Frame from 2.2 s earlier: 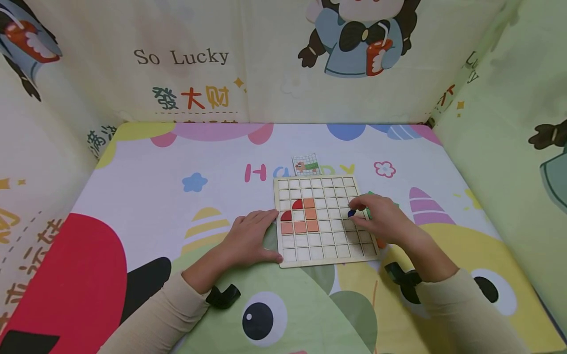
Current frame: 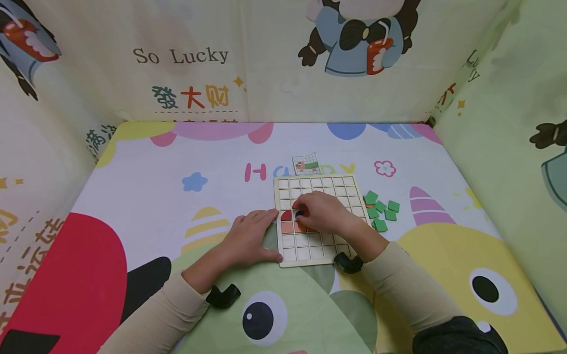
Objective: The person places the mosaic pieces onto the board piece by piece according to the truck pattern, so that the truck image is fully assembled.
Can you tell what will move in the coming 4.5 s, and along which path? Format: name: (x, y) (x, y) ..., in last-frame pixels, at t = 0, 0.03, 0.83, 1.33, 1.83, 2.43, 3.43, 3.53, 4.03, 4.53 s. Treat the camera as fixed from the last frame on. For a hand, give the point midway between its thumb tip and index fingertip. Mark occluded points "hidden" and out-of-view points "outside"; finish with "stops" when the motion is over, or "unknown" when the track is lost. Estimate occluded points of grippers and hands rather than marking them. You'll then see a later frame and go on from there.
right hand: (296, 215) (296, 215) (295, 217) (309, 208) (338, 205) (362, 208) (373, 203) (374, 203) (375, 207) (375, 209)

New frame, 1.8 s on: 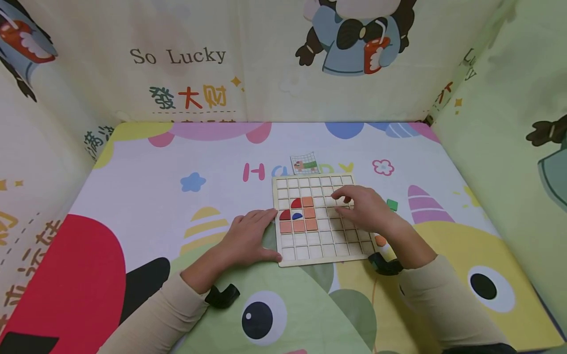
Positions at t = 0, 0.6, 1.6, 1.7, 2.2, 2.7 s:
right hand: (336, 204) (360, 206) (371, 202) (372, 202) (373, 206) (374, 208)

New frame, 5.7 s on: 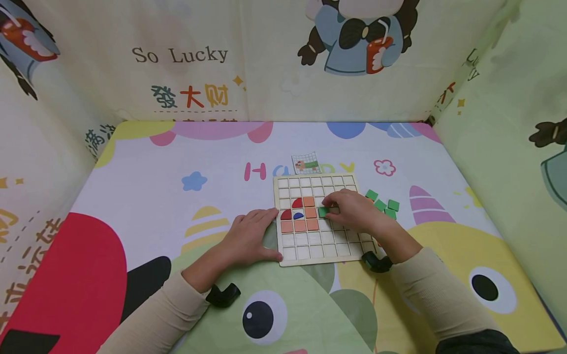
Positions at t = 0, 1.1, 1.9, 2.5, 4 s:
right hand: (326, 213) (325, 212) (362, 195) (376, 193) (375, 192)

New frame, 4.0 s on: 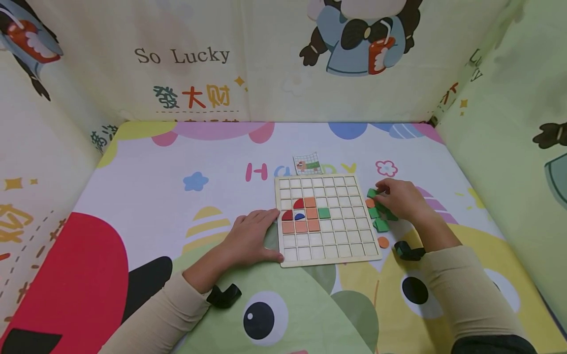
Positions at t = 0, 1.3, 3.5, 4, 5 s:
green square mosaic tile: (373, 194) (348, 205) (335, 212) stops
right hand: (377, 193) (353, 207) (338, 213) (342, 210) (392, 206)

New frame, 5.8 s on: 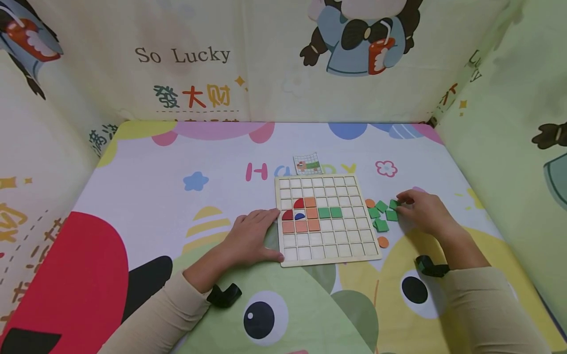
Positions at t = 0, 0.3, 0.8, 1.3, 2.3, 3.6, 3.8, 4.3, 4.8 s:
green square mosaic tile: (394, 205) (394, 204) (395, 204) (392, 202) (374, 206) (354, 212) (354, 212) (351, 211) (348, 211)
right hand: (400, 205) (400, 205) (402, 205) (398, 203) (379, 207) (360, 213) (358, 214) (356, 212) (353, 212)

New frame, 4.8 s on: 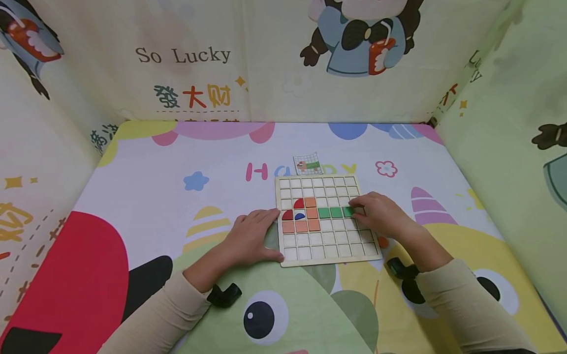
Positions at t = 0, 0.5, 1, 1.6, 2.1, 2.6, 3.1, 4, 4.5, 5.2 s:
green square mosaic tile: (391, 215) (391, 215) (391, 215) (391, 215) (391, 215) (391, 213) (391, 213) (394, 213) (393, 213) (374, 210)
right hand: (353, 212) (352, 212) (363, 206) (385, 208) (391, 213) (393, 215) (393, 215) (396, 213) (395, 214) (377, 210)

